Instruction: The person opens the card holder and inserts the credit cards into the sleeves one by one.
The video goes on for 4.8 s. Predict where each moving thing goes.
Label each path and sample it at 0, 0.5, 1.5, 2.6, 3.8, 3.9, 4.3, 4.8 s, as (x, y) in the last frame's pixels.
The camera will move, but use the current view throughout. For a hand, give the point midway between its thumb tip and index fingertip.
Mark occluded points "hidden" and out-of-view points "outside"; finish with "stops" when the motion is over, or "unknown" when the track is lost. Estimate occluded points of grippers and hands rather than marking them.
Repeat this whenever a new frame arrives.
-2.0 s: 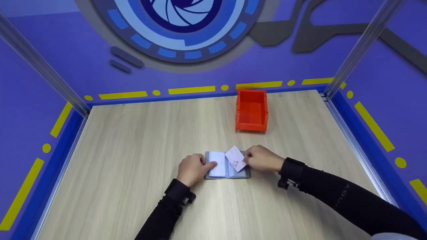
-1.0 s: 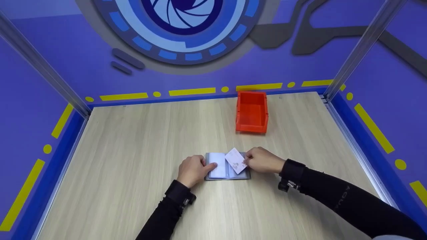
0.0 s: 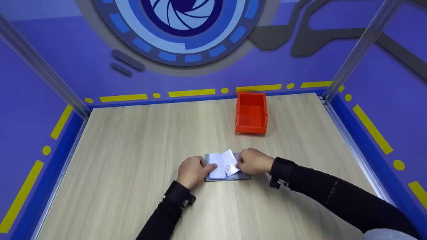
pale pink credit card: (230, 163) (224, 164) (218, 165) (218, 165) (218, 165) (218, 165) (231, 166) (232, 165)
gray card holder with snap strap: (228, 167) (227, 168) (227, 167) (227, 167) (228, 166) (229, 166) (239, 164) (239, 164)
right hand: (243, 170) (238, 173) (230, 175) (241, 154) (258, 165) (258, 164) (264, 156) (256, 156)

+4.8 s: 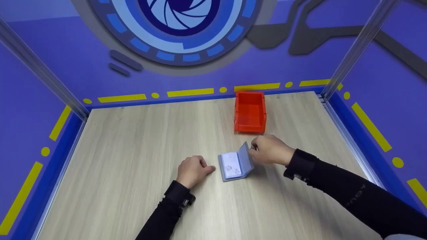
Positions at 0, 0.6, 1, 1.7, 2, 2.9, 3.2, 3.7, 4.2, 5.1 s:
gray card holder with snap strap: (238, 163) (227, 166) (225, 165) (225, 165) (224, 166) (224, 164) (224, 163) (229, 156) (230, 139) (221, 156)
left hand: (213, 171) (213, 171) (209, 167) (213, 160) (215, 165) (215, 170) stops
right hand: (255, 155) (238, 158) (227, 165) (227, 167) (227, 168) (230, 162) (228, 161) (232, 154) (233, 142) (222, 165)

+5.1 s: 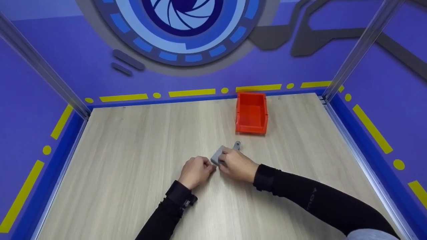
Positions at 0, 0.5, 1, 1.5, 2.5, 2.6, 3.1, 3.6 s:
left hand: (214, 170) (218, 166) (220, 166) (218, 163) (221, 171) stops
right hand: (223, 165) (238, 160) (240, 164) (237, 170) (248, 161) (249, 162) (243, 162) (232, 163)

